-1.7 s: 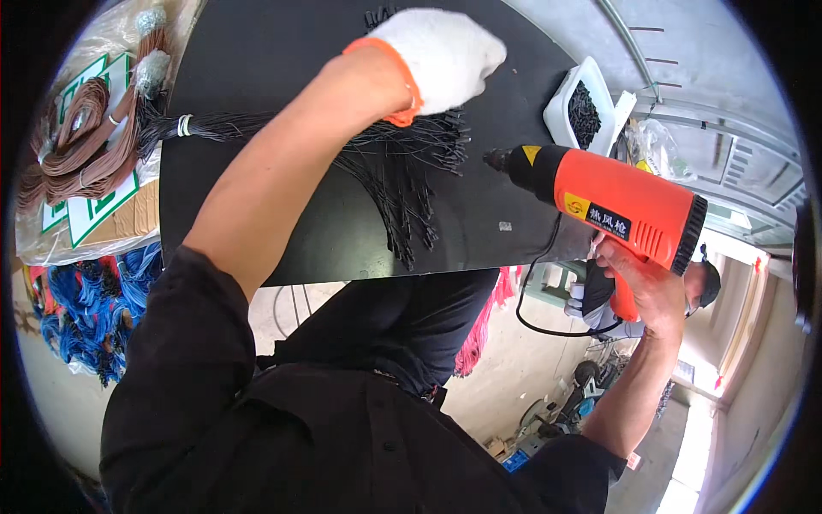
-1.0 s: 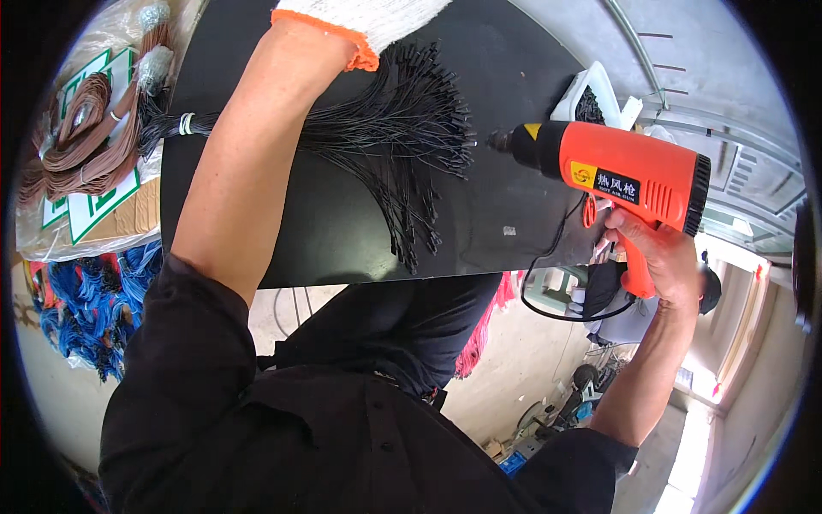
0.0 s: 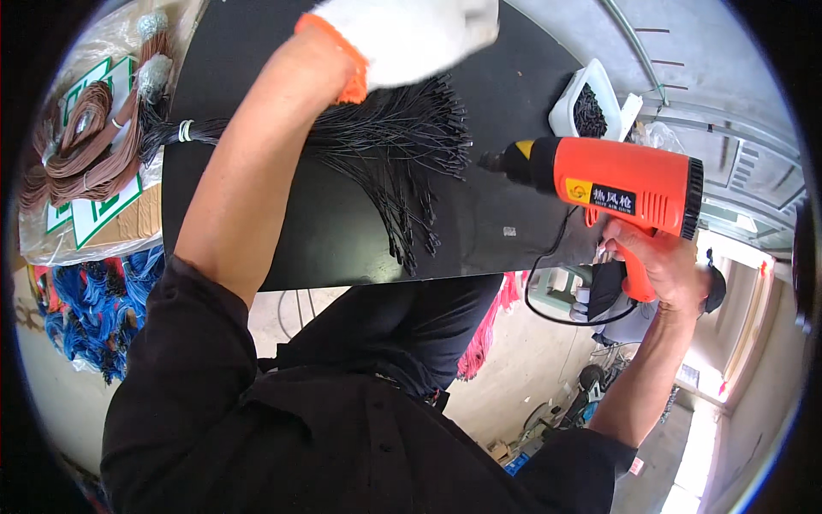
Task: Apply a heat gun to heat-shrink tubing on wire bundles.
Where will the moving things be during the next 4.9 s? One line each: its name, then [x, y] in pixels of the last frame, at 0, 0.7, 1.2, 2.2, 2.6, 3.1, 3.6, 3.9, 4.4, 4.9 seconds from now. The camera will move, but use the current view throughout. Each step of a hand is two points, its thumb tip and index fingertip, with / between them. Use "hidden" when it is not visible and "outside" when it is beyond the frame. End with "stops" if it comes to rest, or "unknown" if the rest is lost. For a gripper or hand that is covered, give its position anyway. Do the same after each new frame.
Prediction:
orange heat gun: [613, 181] [616, 196] [596, 194] [605, 137] [597, 128] [602, 121] [648, 126] [627, 136] [606, 148] [594, 138]
left hand: [483, 23]/[466, 21] [422, 151]/[422, 156] [462, 15]/[456, 22] unknown
right hand: [611, 227]/[615, 209] [609, 238]/[614, 222] [594, 241]/[603, 222] [600, 181]/[606, 175] [599, 175]/[605, 165] [606, 166]/[609, 157] [648, 170]/[649, 159] [628, 185]/[631, 174] [610, 195]/[615, 182] [600, 183]/[605, 170]

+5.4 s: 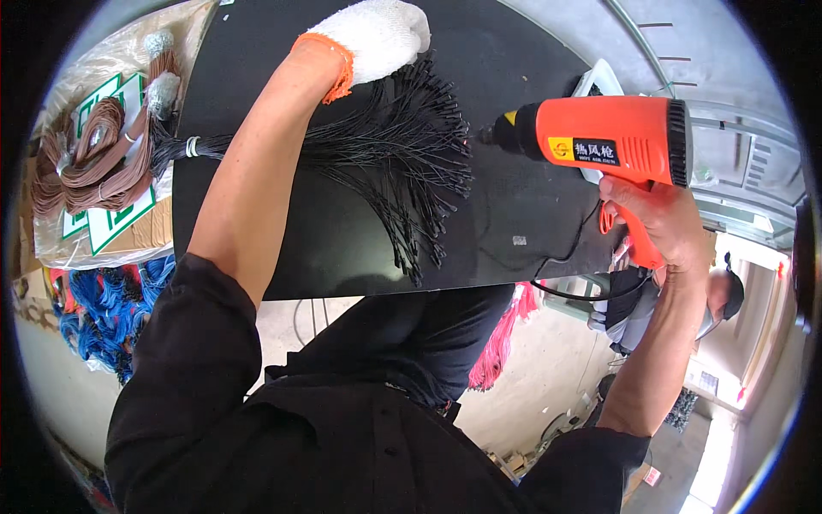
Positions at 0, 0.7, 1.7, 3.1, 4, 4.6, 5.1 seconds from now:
orange heat gun: [596, 139] [607, 128] [588, 134] [584, 93] [562, 82] [581, 92] [574, 84]
left hand: [411, 43]/[409, 49] [428, 129]/[433, 132] [388, 69]/[381, 65] [387, 105]/[395, 106] [384, 87]/[380, 89] [408, 106]/[404, 106] [395, 99]/[390, 101]
right hand: [605, 186]/[610, 169] [610, 174]/[613, 165] [594, 185]/[600, 170] [583, 139]/[588, 136] [565, 131]/[572, 126] [585, 141]/[588, 135] [578, 131]/[580, 124]

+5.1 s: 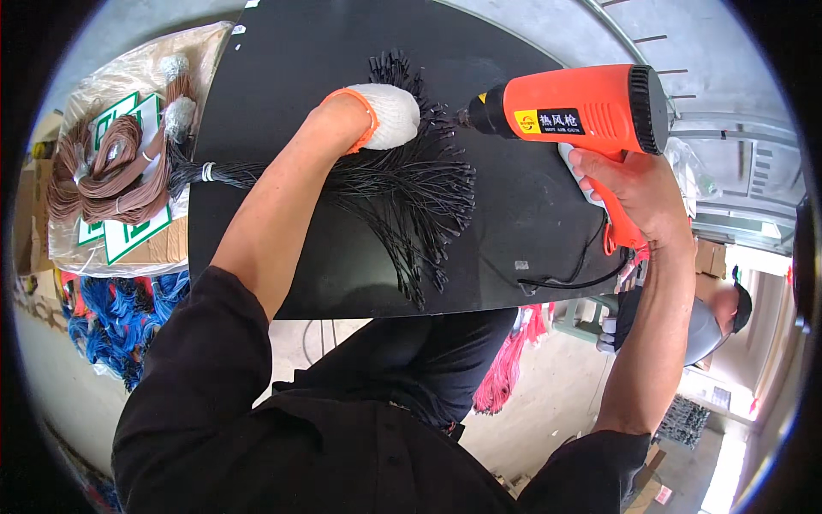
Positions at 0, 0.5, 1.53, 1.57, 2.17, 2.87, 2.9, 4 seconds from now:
orange heat gun: [569, 111] [559, 90] [555, 86] [552, 82] [545, 70] [536, 40] [537, 40] [566, 81]
left hand: [401, 130]/[397, 130] [404, 140]/[399, 140] [380, 63]/[377, 63] [378, 64]/[376, 64] [377, 86]/[370, 89] [344, 65]/[339, 69] [346, 65]/[341, 69] [443, 205]/[448, 185]
right hand: [573, 158]/[577, 150] [568, 139]/[576, 136] [563, 131]/[571, 127] [560, 130]/[569, 126] [558, 116]/[568, 109] [541, 81]/[553, 76] [543, 82]/[555, 78] [571, 130]/[580, 121]

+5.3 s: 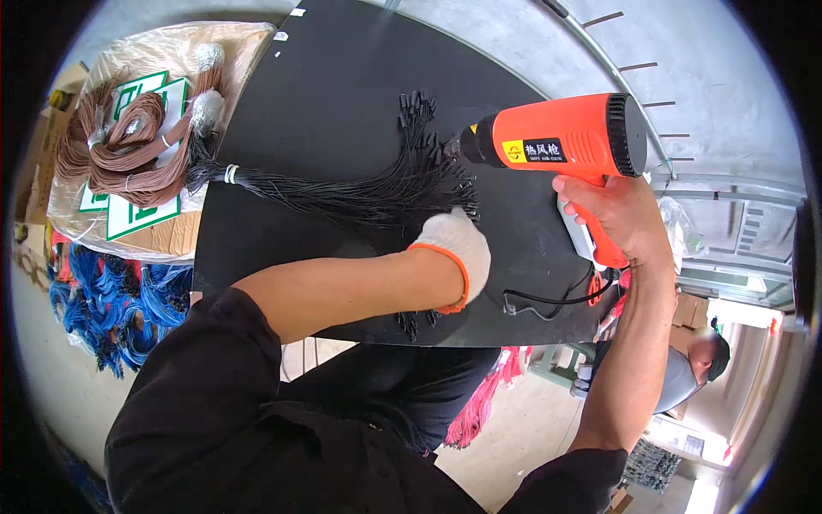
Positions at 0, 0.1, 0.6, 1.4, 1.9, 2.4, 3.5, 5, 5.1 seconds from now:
orange heat gun: [555, 137] [554, 135] [549, 130] [550, 121] [523, 111] [516, 103] [534, 107] [564, 127] [559, 127]
black wire bundle: [388, 204] [387, 205] [387, 203] [405, 208] [400, 209] [399, 211] [401, 210] [402, 222] [404, 230]
left hand: [459, 261]/[462, 231] [471, 287]/[456, 264] [451, 282]/[457, 275] [412, 184]/[410, 163] [400, 175]/[384, 155] [401, 176]/[384, 161] [400, 178]/[382, 161] [432, 191]/[420, 158] [435, 199]/[422, 169]
right hand: [556, 184]/[564, 179] [556, 182]/[566, 177] [556, 180]/[565, 172] [546, 169]/[552, 160] [528, 159]/[538, 151] [523, 155]/[536, 146] [550, 162]/[562, 146] [564, 179]/[575, 168] [561, 177]/[572, 166]

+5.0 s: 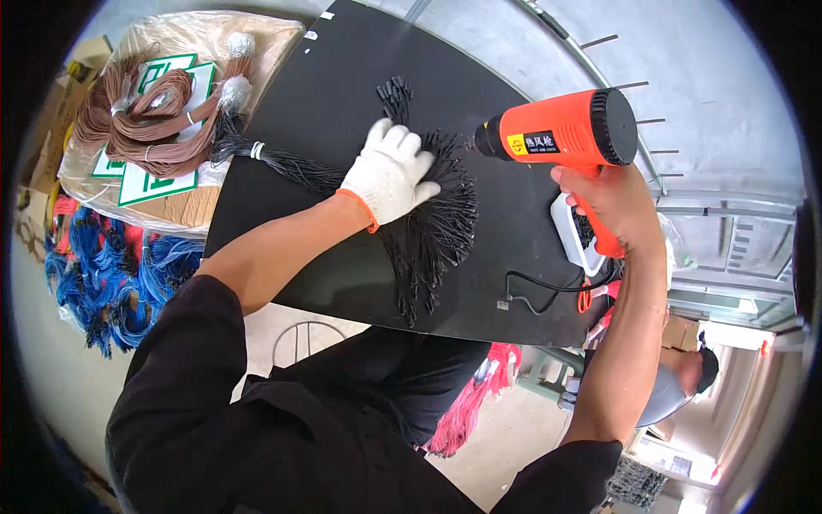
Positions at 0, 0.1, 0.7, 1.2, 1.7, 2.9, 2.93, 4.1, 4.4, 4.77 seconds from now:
orange heat gun: [556, 132] [552, 132] [520, 118] [497, 107] [526, 110] [468, 64] [469, 63] [479, 45] [478, 41] [478, 35]
black wire bundle: [406, 216] [408, 223] [409, 219] [407, 219] [409, 221] [413, 216] [412, 215] [412, 211] [400, 203] [392, 198]
left hand: [436, 188]/[427, 158] [439, 195]/[428, 168] [431, 196]/[418, 174] [425, 184]/[404, 181] [424, 186]/[400, 189] [430, 187]/[417, 159] [430, 186]/[416, 156] [422, 182]/[396, 159] [445, 202]/[425, 192] [446, 223]/[429, 213]
right hand: [555, 176]/[565, 168] [553, 174]/[563, 166] [521, 159]/[533, 152] [503, 149]/[512, 133] [527, 150]/[540, 142] [473, 109]/[491, 103] [475, 107]/[492, 101] [482, 87]/[498, 78] [483, 78]/[496, 73] [482, 72]/[496, 69]

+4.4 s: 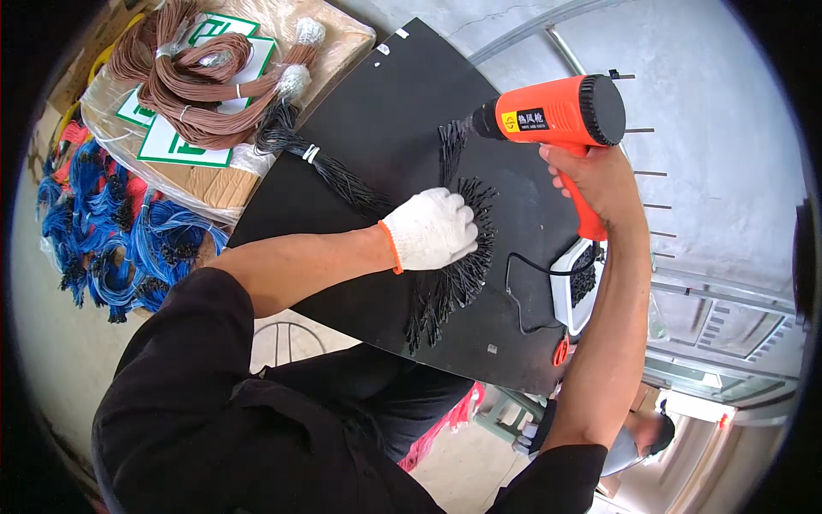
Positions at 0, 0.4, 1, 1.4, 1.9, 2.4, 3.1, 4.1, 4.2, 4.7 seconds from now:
orange heat gun: [547, 116] [547, 110] [565, 122] [555, 117] [545, 113] [552, 117] [544, 120] [531, 121] [543, 121] [548, 127]
left hand: [469, 248]/[453, 234] [467, 268]/[454, 255] [466, 281]/[460, 270] [468, 283]/[460, 271] [469, 284]/[462, 274] [466, 231]/[473, 185] [456, 223]/[447, 186] [453, 223]/[442, 188] [453, 224]/[441, 190] [454, 225]/[435, 201]
right hand: [543, 152]/[551, 149] [542, 145]/[552, 144] [559, 157]/[567, 150] [552, 157]/[561, 150] [542, 154]/[554, 148] [549, 155]/[558, 151] [542, 158]/[554, 152] [531, 161]/[542, 154] [538, 158]/[551, 151] [542, 160]/[553, 156]

